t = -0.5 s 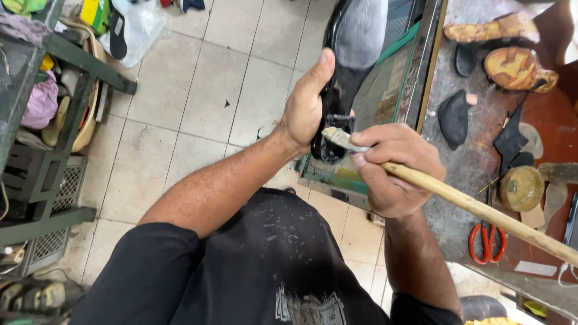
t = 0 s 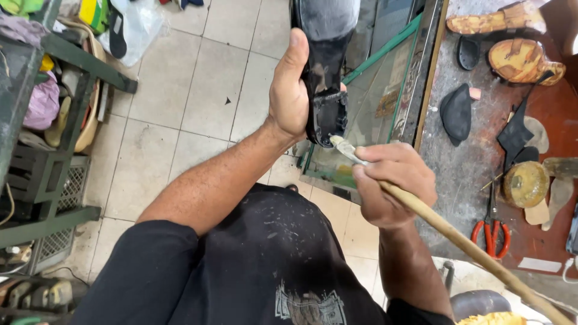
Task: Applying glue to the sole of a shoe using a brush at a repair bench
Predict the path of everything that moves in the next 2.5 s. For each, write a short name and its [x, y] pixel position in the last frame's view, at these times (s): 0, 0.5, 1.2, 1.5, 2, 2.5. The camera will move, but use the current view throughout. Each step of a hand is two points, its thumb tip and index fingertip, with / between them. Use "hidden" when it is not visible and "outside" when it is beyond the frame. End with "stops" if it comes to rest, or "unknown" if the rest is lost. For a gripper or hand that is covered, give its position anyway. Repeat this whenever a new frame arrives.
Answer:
black shoe: [325, 56] [332, 68] [338, 73] [311, 86] [330, 95] [376, 83]
long wooden-handled glue brush: [449, 231] [493, 183] outside outside outside [554, 245]
left hand: [296, 41]/[333, 61] [302, 49]/[344, 75] [315, 64]/[343, 92] [302, 89]/[317, 96] [316, 95]/[335, 107] [351, 69]/[383, 92]
right hand: [358, 179]/[358, 189] [399, 133]/[395, 152] [470, 196]/[468, 218] [571, 215]/outside [544, 180]/[545, 187] [505, 209]/[527, 217]

